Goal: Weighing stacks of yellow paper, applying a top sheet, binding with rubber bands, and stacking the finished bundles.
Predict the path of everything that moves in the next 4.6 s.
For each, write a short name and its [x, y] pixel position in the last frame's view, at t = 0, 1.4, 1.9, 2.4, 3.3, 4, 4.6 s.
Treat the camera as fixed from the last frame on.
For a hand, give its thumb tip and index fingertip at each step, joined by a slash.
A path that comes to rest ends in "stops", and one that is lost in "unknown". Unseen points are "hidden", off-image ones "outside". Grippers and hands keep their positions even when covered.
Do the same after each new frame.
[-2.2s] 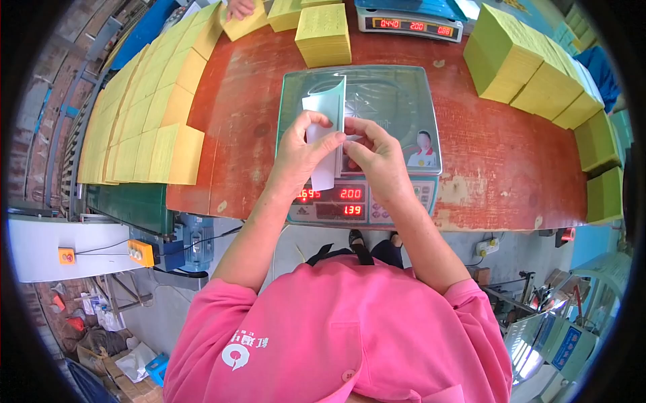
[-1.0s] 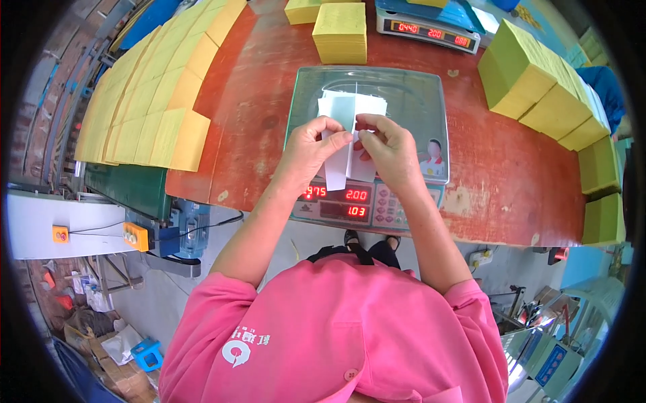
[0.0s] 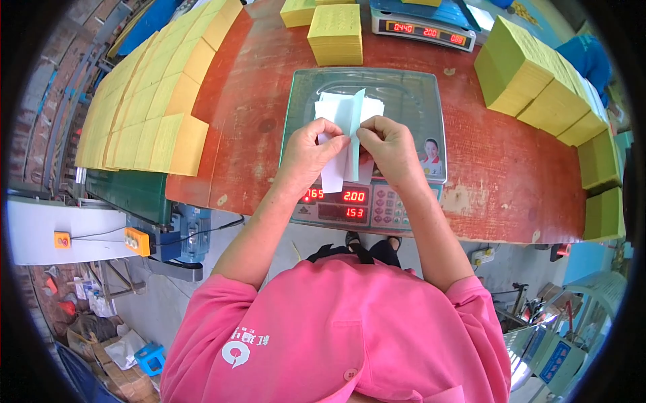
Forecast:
thick stack of yellow paper: [604, 216] [604, 216] [604, 216] [604, 216] [604, 216] [583, 234] [568, 215]
white paper sheet: [333, 164] [474, 200] [604, 222] [620, 203] [617, 210] [610, 235] [567, 202]
white paper sheet: [355, 131] [519, 238] [539, 242] [563, 241] [580, 250] [560, 265] [573, 260]
left hand: [347, 141]/[342, 139] [460, 188]/[460, 160] [602, 205]/[606, 205] [619, 193]/[618, 188] [624, 190]/[624, 182] [610, 225]/[612, 228] [571, 182]/[578, 173]
right hand: [360, 133]/[357, 137] [528, 245]/[528, 245] [545, 249]/[542, 248] [566, 249]/[564, 248] [584, 251]/[582, 250] [563, 254]/[564, 256] [575, 249]/[573, 253]

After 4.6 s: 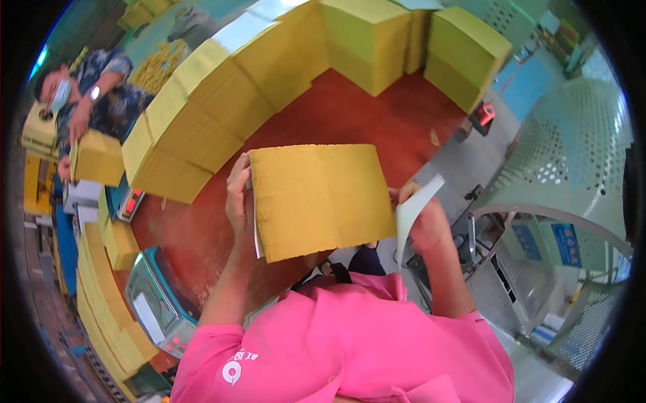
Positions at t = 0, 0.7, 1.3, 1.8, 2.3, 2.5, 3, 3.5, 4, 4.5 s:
thick stack of yellow paper: [321, 199] [307, 203] [302, 207] [302, 207] [302, 206] [303, 206] [304, 205] [305, 207] [326, 232] [455, 315]
white paper sheet: [414, 210] [392, 178] [362, 177] [362, 188] [365, 185] [362, 186] [366, 184] [382, 193] [397, 203] [493, 337]
left hand: [264, 186]/[257, 169] [231, 216]/[240, 197] [231, 220]/[239, 204] [231, 222]/[240, 207] [230, 218]/[252, 206] [231, 217]/[254, 204] [232, 216]/[254, 203] [233, 218]/[256, 204] [255, 219]/[279, 210] [412, 282]/[423, 273]
right hand: [406, 194]/[404, 203] [395, 179]/[374, 174] [375, 192]/[362, 170] [375, 191]/[361, 171] [371, 178]/[361, 174] [366, 183]/[358, 177] [368, 185]/[359, 168] [370, 185]/[358, 168] [391, 230]/[380, 217] [480, 346]/[484, 334]

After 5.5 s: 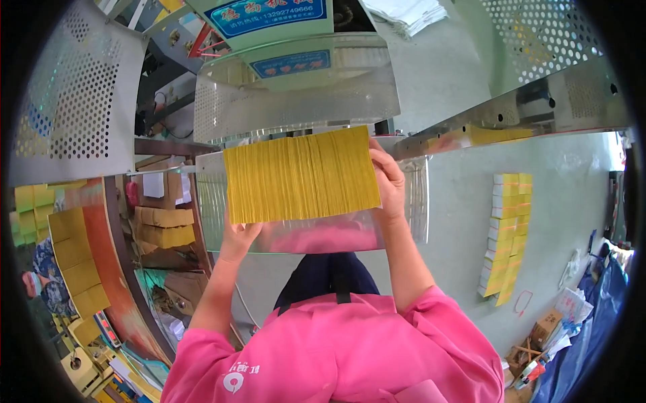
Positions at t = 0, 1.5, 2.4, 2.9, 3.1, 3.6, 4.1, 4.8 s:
thick stack of yellow paper: [302, 175] [314, 202] stops
left hand: [258, 213]/[254, 201] [257, 201]/[260, 201] [259, 202]/[260, 199] [260, 201]/[262, 199] [261, 201]/[262, 198] [259, 202]/[259, 197] [239, 203]/[256, 203] [239, 203]/[257, 204]
right hand: [370, 165]/[365, 150] [395, 182]/[392, 176] [380, 183]/[378, 179] [383, 182]/[381, 185] [382, 182]/[381, 187] [382, 183]/[380, 190] [382, 181]/[374, 179] [383, 175]/[383, 178]

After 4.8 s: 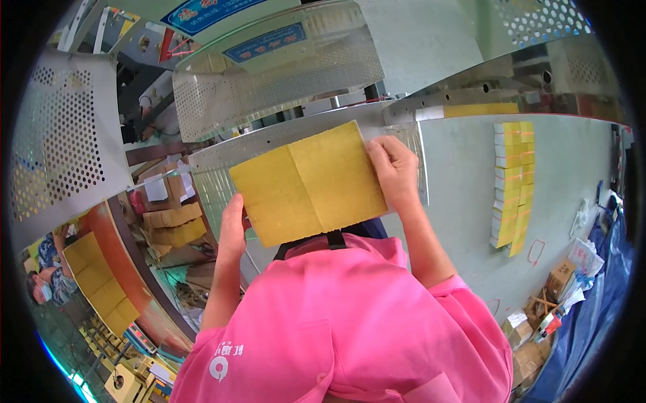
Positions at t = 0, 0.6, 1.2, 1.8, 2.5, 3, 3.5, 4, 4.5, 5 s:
thick stack of yellow paper: [308, 184] [318, 185] [310, 185] [308, 182] [309, 183] [305, 183] [309, 185] [314, 107] [314, 104] [312, 109]
left hand: [237, 196]/[255, 192] [250, 195]/[264, 190] [242, 192]/[260, 181] [237, 192]/[255, 178] unknown
right hand: [373, 145]/[373, 148] [343, 148]/[333, 132] [371, 137]/[357, 111] [377, 138]/[359, 119] [364, 140]/[350, 116] [362, 142]/[353, 121] [375, 155]/[364, 141] [383, 89]/[368, 84] [382, 91]/[366, 82] [378, 91]/[361, 81]

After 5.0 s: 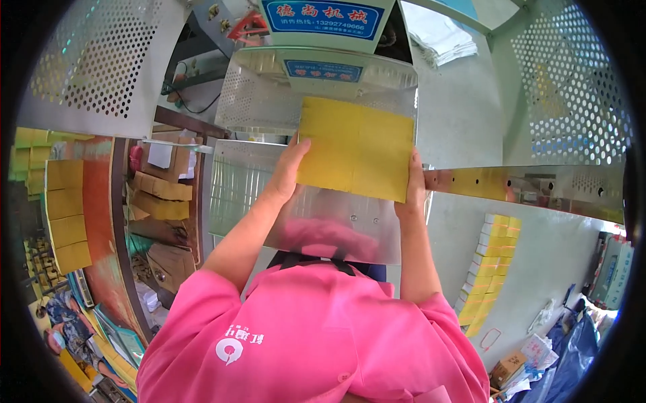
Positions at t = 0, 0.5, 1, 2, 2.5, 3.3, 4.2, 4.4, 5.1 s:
thick stack of yellow paper: [355, 149] [361, 146] [362, 148] [306, 200] [307, 198] [312, 204] [315, 204] [318, 211] [328, 211]
left hand: [308, 141]/[316, 127] [320, 140]/[320, 130] [324, 140]/[331, 134] [260, 186]/[268, 183] [261, 191]/[270, 187] [260, 183]/[274, 174] [267, 175]/[285, 178] [265, 179]/[282, 184] [281, 204]/[279, 198]
right hand: [415, 155]/[402, 141] [416, 158]/[403, 143] [414, 159]/[395, 144] [361, 213]/[358, 197] [363, 214]/[359, 207] [370, 218]/[370, 213] [372, 211]/[372, 201] [379, 215]/[375, 206] [384, 214]/[378, 206]

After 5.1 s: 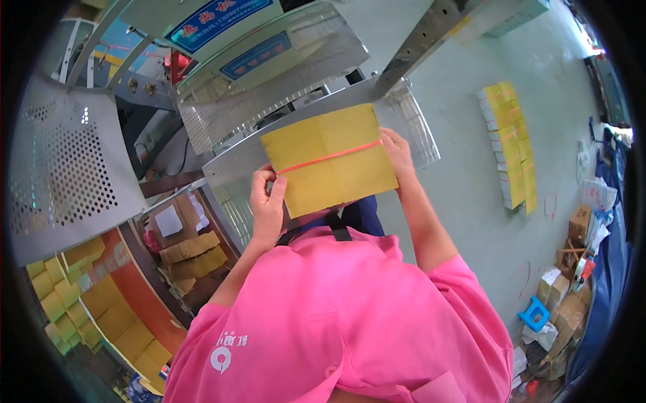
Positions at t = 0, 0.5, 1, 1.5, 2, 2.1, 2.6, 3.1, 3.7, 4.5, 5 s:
thick stack of yellow paper: [329, 160] [328, 160] [388, 196] [510, 259] [546, 234] [549, 233] [535, 227] [521, 212] [521, 210] [537, 213] hidden
white paper sheet: hidden hidden [387, 170] hidden hidden hidden [521, 227] [518, 204] hidden hidden hidden
left hand: [285, 179]/[280, 175] [235, 167]/[243, 157] [309, 188]/[316, 182] [507, 224]/[500, 225] [545, 203]/[539, 213] [546, 205]/[540, 213] [515, 230]/[509, 232] [508, 216]/[502, 217] [507, 214]/[502, 214] [504, 252]/[501, 251] [467, 296]/[463, 296]
right hand: [379, 133]/[370, 131] [392, 127]/[382, 123] [402, 177]/[396, 165] [504, 261]/[501, 252] [540, 244]/[537, 238] [542, 241]/[539, 235] [523, 229]/[519, 226] [520, 208]/[517, 205] [516, 217]/[512, 217] [522, 248]/[520, 242] [507, 225]/[503, 219]

